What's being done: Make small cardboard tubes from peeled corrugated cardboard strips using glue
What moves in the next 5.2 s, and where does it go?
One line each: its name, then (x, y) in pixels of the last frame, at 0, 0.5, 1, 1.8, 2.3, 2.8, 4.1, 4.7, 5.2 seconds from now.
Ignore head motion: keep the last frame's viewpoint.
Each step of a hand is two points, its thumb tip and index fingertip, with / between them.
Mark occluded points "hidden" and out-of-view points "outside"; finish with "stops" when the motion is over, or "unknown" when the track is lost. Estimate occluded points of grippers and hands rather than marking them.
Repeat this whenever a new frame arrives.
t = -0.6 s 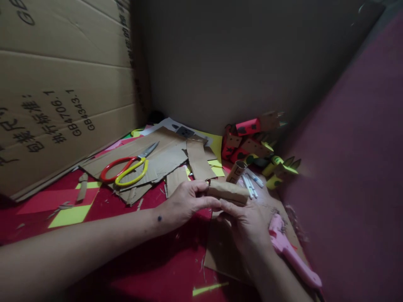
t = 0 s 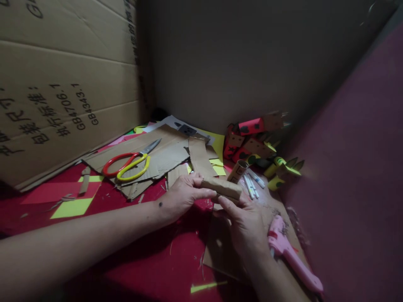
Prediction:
plain cardboard tube: (221, 189) (215, 185) (218, 189) (225, 196) (220, 193) (218, 188) (211, 189) (225, 193) (218, 187)
left hand: (216, 193)/(221, 191) (215, 194)/(219, 186) (216, 197)/(220, 187) (214, 198)/(211, 202) (219, 205)/(224, 196) (213, 195)/(219, 187) (217, 202)/(226, 192) (215, 196)/(218, 193) (213, 189)/(218, 188)
right hand: (220, 196)/(219, 186) (220, 197)/(217, 193) (226, 197)/(222, 197) (218, 202)/(220, 187) (217, 202)/(219, 188) (223, 197)/(221, 188) (216, 199)/(210, 192) (221, 198)/(222, 186) (224, 194)/(221, 185)

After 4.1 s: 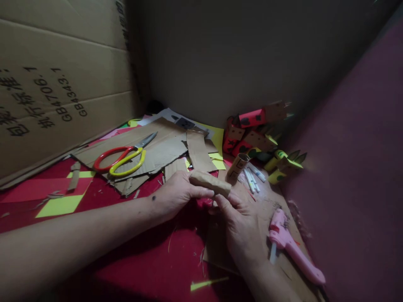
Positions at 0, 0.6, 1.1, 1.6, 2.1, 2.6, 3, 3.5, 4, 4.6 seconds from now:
plain cardboard tube: (210, 183) (225, 187) (218, 181) (223, 186) (221, 183) (221, 181) (217, 179) (220, 180) (217, 180) (222, 177)
left hand: (216, 197)/(226, 187) (215, 191)/(218, 188) (212, 183)/(217, 183) (217, 191)/(222, 189) (217, 190)/(219, 192) (216, 183)/(219, 195) (207, 172)/(213, 180) (216, 185)/(220, 188) (213, 181)/(212, 187) (213, 186)/(209, 191)
right hand: (216, 194)/(210, 187) (221, 192)/(221, 180) (224, 188)/(220, 179) (228, 187)/(222, 180) (218, 188)/(218, 180) (219, 189)/(219, 179) (216, 192)/(218, 185) (228, 186)/(221, 187) (233, 185)/(220, 182) (229, 185)/(223, 188)

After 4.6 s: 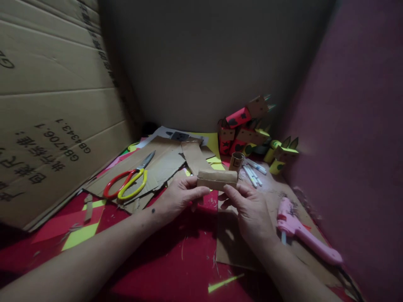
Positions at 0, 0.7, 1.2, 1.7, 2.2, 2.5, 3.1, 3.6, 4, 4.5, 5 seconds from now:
left hand: (211, 190)/(208, 195) (208, 184)/(204, 196) (210, 188)/(211, 197) (212, 188)/(214, 192) (212, 191)/(213, 195) (213, 193)/(214, 195) (215, 193)/(215, 197) (210, 187)/(210, 187) (207, 182)/(208, 186) (212, 187)/(216, 188) (212, 187)/(215, 191)
right hand: (224, 186)/(221, 189) (222, 188)/(217, 184) (221, 188)/(217, 187) (219, 189)/(216, 190) (217, 190)/(216, 190) (216, 190)/(216, 190) (216, 191)/(216, 192) (225, 183)/(225, 192) (222, 185)/(219, 186) (223, 184)/(218, 192) (220, 186)/(219, 195)

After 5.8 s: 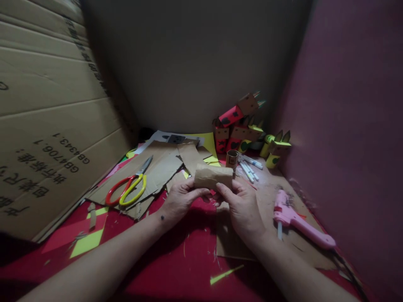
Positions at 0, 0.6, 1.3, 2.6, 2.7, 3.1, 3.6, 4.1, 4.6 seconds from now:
plain cardboard tube: (213, 178) (204, 172) (222, 186) (233, 192) stops
left hand: (210, 191)/(212, 191) (199, 179)/(202, 179) (211, 193)/(213, 206) (208, 202)/(203, 205) (208, 205)/(204, 205) (202, 233)/(207, 217) (211, 223)/(206, 219) (213, 225)/(208, 224) (214, 226)/(211, 221)
right hand: (217, 184)/(214, 187) (216, 186)/(219, 181) (212, 190)/(218, 177) (227, 198)/(234, 176) (227, 197)/(235, 175) (207, 231)/(202, 223) (224, 226)/(219, 213) (244, 201)/(238, 206) (219, 229)/(210, 232)

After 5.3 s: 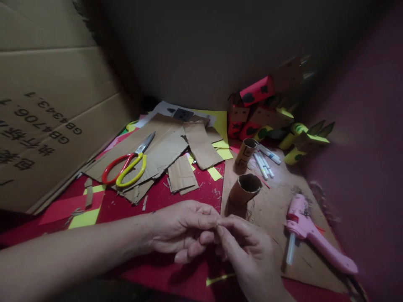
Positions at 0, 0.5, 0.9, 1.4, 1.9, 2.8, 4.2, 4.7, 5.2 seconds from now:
cardboard tube with black print: (245, 155) (245, 155) (245, 155) (245, 155) (245, 155) (245, 155) (245, 155) (245, 155) (240, 148)
left hand: (219, 221)/(221, 228) (219, 223)/(220, 230) (217, 228)/(218, 233) (215, 220)/(216, 233) (216, 221)/(215, 232) (217, 236)/(229, 220) unknown
right hand: (219, 229)/(211, 236) (215, 232)/(210, 241) (216, 233)/(212, 248) (223, 232)/(214, 229) (220, 230)/(212, 229) (217, 222)/(219, 229) (261, 204)/(278, 178) (241, 198)/(242, 178) (244, 199)/(243, 183)

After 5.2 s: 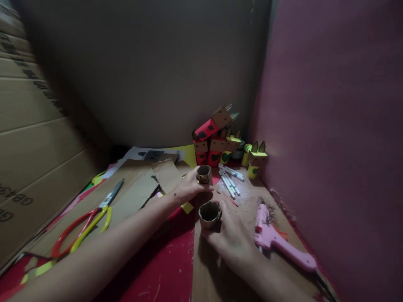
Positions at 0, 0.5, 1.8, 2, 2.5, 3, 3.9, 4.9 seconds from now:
plain cardboard tube: (210, 221) (218, 213) (217, 212) (217, 212) (219, 214) (218, 216) (230, 205) (198, 220)
cardboard tube with black print: (204, 178) (199, 212) (200, 214) (200, 213) (201, 213) (199, 216) (212, 179) (200, 187)
left hand: (216, 190)/(210, 178) (211, 231)/(207, 211) (209, 230)/(205, 213) (209, 230)/(205, 213) (210, 228)/(204, 211) (214, 233)/(206, 216) (219, 190)/(216, 183) (190, 224)/(195, 214)
right hand: (212, 227)/(208, 211) (216, 221)/(215, 199) (216, 223)/(223, 182) (214, 221)/(221, 185) (219, 225)/(217, 194) (215, 226)/(212, 209) (232, 204)/(224, 194) (196, 214)/(194, 206)

